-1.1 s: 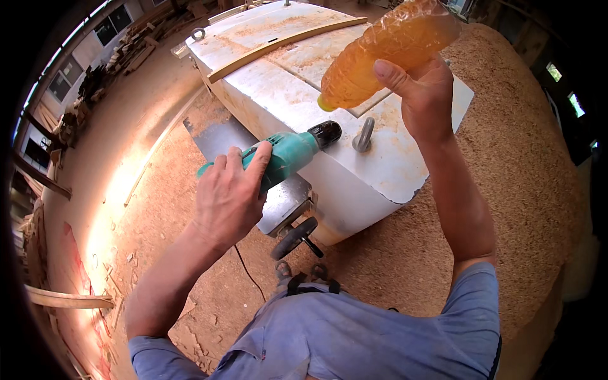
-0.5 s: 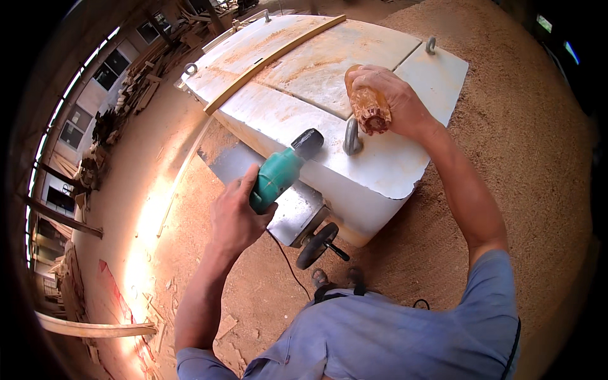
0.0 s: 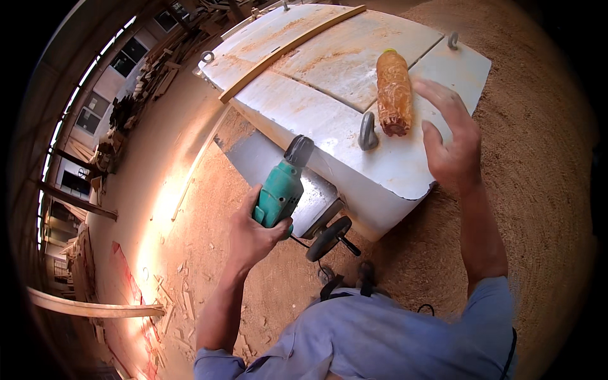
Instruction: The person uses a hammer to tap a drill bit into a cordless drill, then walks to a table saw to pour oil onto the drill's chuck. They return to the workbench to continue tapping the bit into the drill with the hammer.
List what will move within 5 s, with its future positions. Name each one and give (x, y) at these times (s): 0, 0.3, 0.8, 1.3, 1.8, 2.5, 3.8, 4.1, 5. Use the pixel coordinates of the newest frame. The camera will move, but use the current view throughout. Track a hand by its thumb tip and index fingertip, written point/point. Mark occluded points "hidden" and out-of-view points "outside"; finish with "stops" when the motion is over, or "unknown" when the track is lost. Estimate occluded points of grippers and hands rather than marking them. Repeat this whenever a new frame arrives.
teal electric drill with black chuck: (281, 190) (288, 222) (291, 283) (276, 307) (274, 309) (285, 307) (293, 305) (294, 305) (277, 308)
left hand: (289, 222)/(266, 189) (300, 247)/(271, 222) (281, 300)/(280, 281) (261, 282)/(266, 263) (253, 288)/(262, 265) (277, 275)/(278, 262) (280, 279)/(284, 262) (278, 279)/(284, 262) (263, 300)/(268, 257)
right hand: (432, 127)/(414, 93) (304, 246)/(306, 233) (285, 269)/(283, 269) (273, 301)/(277, 298) (275, 303)/(278, 302) (281, 300)/(283, 296) (287, 297)/(289, 293) (289, 297)/(291, 294) (283, 301)/(287, 302)

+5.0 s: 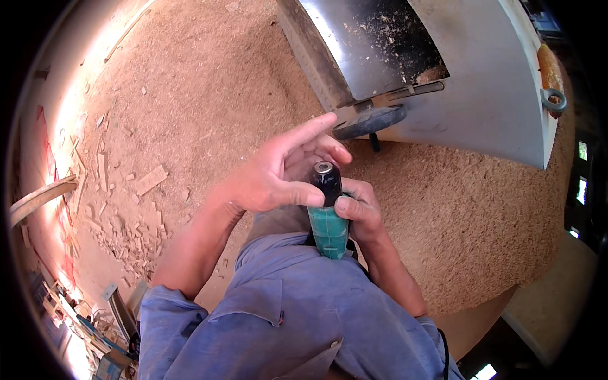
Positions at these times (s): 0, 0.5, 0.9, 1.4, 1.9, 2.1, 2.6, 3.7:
teal electric drill with black chuck: (328, 216) (331, 212) (332, 221) (331, 229) (332, 230) (332, 234) (331, 225) (336, 212)
left hand: (327, 202)/(335, 115) (326, 195)/(333, 120) (346, 210)/(332, 132) (335, 241)/(331, 148) (336, 239)/(319, 153) (335, 257)/(323, 155) (332, 237)/(315, 146) (341, 228)/(319, 138)
right hand: (340, 203)/(319, 201) (343, 198)/(319, 198) (346, 206)/(321, 201) (345, 228)/(319, 210) (339, 241)/(321, 212) (340, 242)/(321, 214) (340, 240)/(322, 207) (355, 220)/(326, 185)

